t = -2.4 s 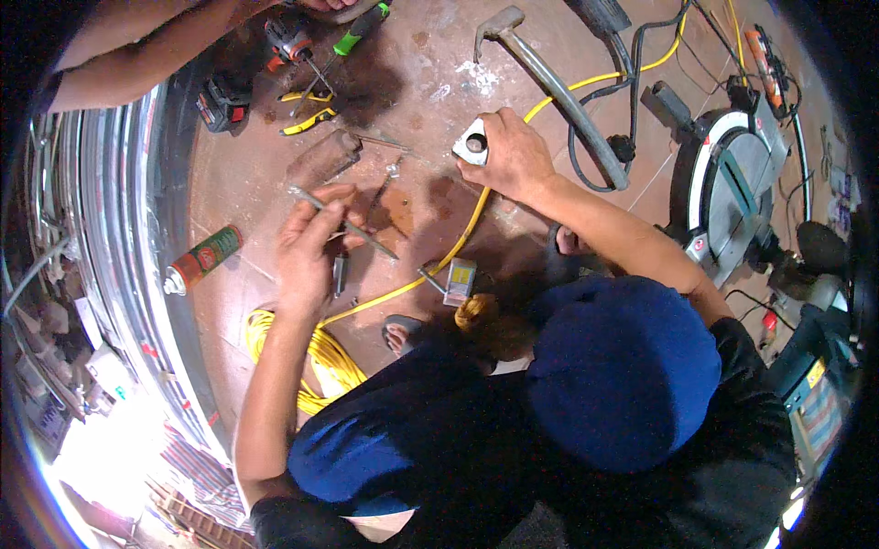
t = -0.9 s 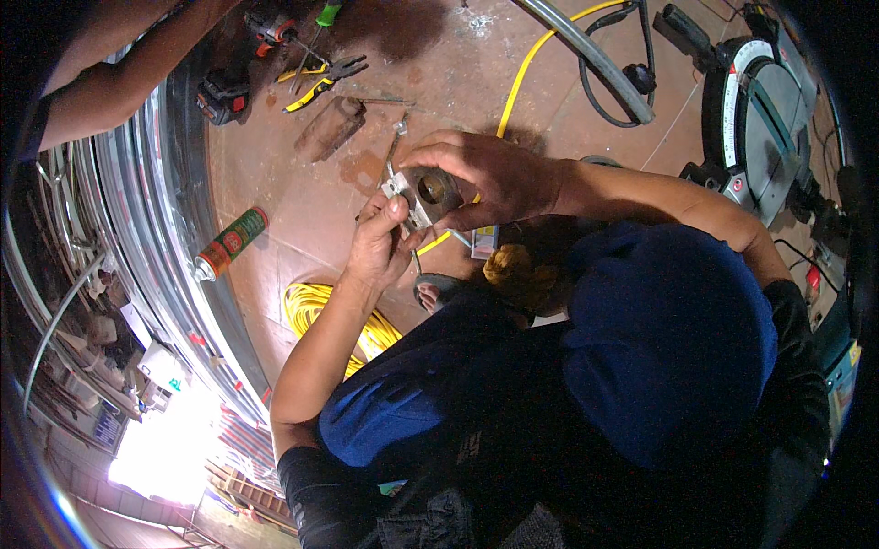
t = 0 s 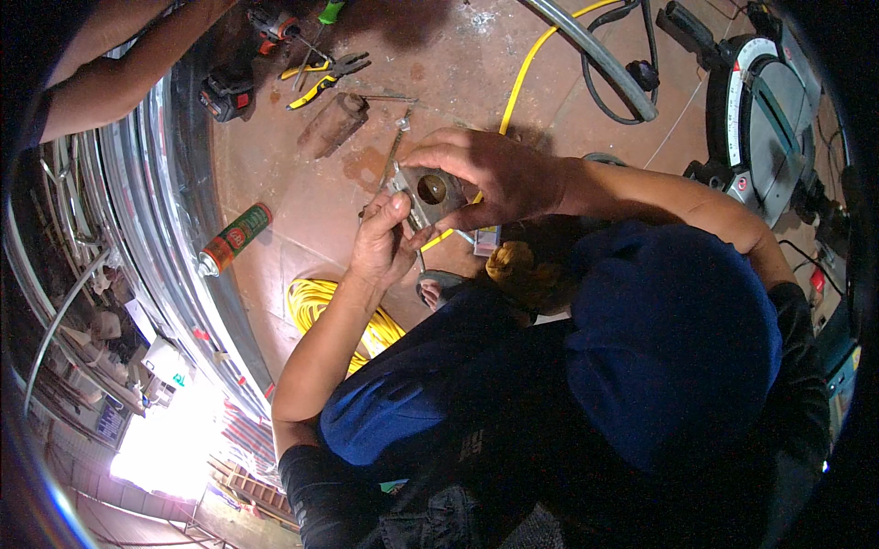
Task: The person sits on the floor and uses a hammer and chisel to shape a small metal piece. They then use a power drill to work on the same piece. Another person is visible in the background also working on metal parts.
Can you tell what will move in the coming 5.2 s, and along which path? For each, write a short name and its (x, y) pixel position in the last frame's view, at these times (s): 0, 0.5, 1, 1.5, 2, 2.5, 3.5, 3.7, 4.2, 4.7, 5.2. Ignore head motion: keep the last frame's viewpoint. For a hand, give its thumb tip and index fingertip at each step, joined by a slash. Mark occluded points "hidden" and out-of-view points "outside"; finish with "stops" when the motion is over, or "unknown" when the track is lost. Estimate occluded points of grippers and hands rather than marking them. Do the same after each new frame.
square metal block with round hole: (430, 194) (427, 204) (424, 199) (422, 199) (444, 203) (437, 209) (448, 163) (433, 185) (446, 188) (465, 256) (458, 246)
thin steel punch rod: (411, 220) (415, 235) (415, 216) (421, 252) (433, 257) (435, 264) (453, 38) stops
short dark metal cylinder: (362, 223) (362, 223) (362, 223) (362, 223) (362, 223) (362, 223) (373, 220) (368, 205) (416, 230) (476, 263) (465, 245)
left hand: (396, 194)/(424, 180) (394, 206)/(427, 176) (401, 200)/(434, 177) (383, 200)/(425, 175) (390, 172)/(443, 176) (406, 180)/(439, 172) (385, 234)/(367, 233) (383, 221)/(373, 211) (415, 243)/(415, 216) (473, 277)/(484, 258) (475, 256)/(463, 232)
right hand: (446, 241)/(409, 162) (447, 250)/(402, 177) (455, 235)/(453, 197) (447, 229)/(413, 160) (447, 245)/(417, 172) (443, 249)/(412, 176) (466, 153)/(461, 144) (461, 191)/(444, 153) (479, 207)/(445, 156) (514, 263)/(467, 224) (515, 248)/(477, 196)

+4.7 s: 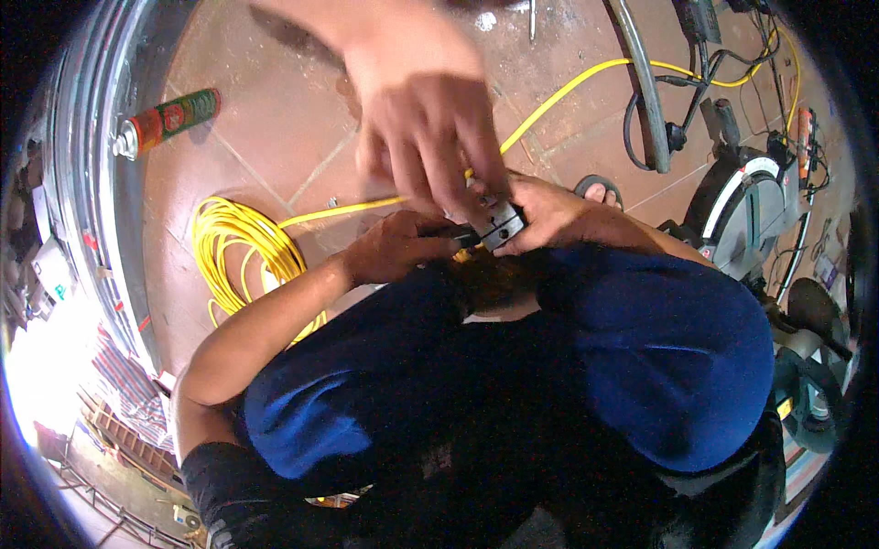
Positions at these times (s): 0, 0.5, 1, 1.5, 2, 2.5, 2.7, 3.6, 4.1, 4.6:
square metal block with round hole: (500, 222) (499, 205) (495, 206) (528, 163) (518, 143) (536, 161) (548, 103) hidden hidden hidden
short dark metal cylinder: (456, 236) (457, 218) (457, 204) (456, 191) hidden hidden hidden (421, 157) (465, 164) (476, 166)
left hand: (449, 251)/(461, 234) (467, 228)/(456, 199) (470, 216)/(469, 182) (483, 205)/(468, 175) (526, 203)/(521, 195) (480, 202)/(521, 156) (512, 291)/(519, 256) (428, 145)/(426, 167) (469, 183)/(474, 177) (467, 202)/(473, 187)
right hand: (498, 249)/(464, 191) (511, 234)/(488, 166) (514, 192)/(490, 161) (556, 116)/(532, 122) (545, 107)/(531, 111) (540, 108)/(524, 113) (555, 100)/(542, 104) (598, 35)/(573, 13) (488, 156)/(482, 129) (482, 172)/(467, 149)

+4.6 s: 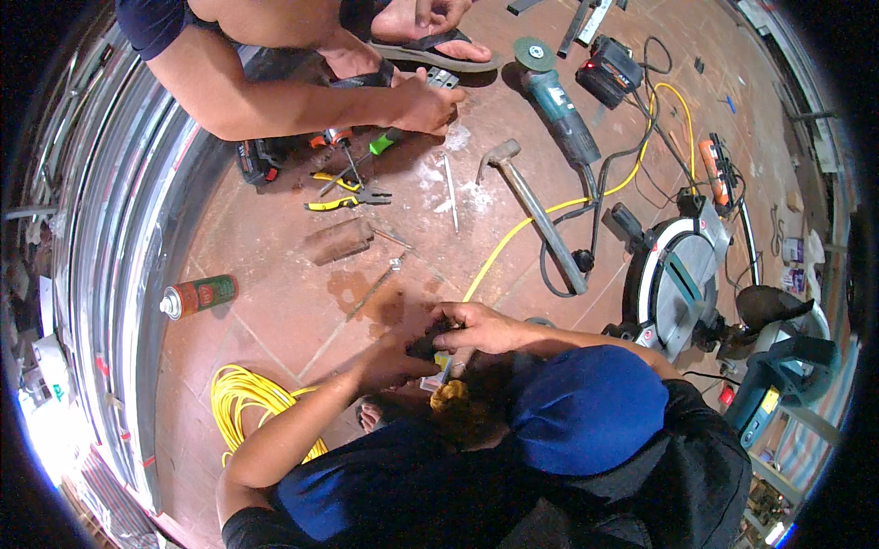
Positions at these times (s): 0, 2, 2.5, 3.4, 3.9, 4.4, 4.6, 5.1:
short dark metal cylinder: (427, 340) (396, 340) (325, 311) (302, 312) stops
left hand: (431, 365)/(436, 354) (407, 357)/(397, 341) (337, 327)/(323, 326) (317, 321)/(305, 326) stops
right hand: (436, 343)/(424, 328) (431, 327)/(435, 327) stops

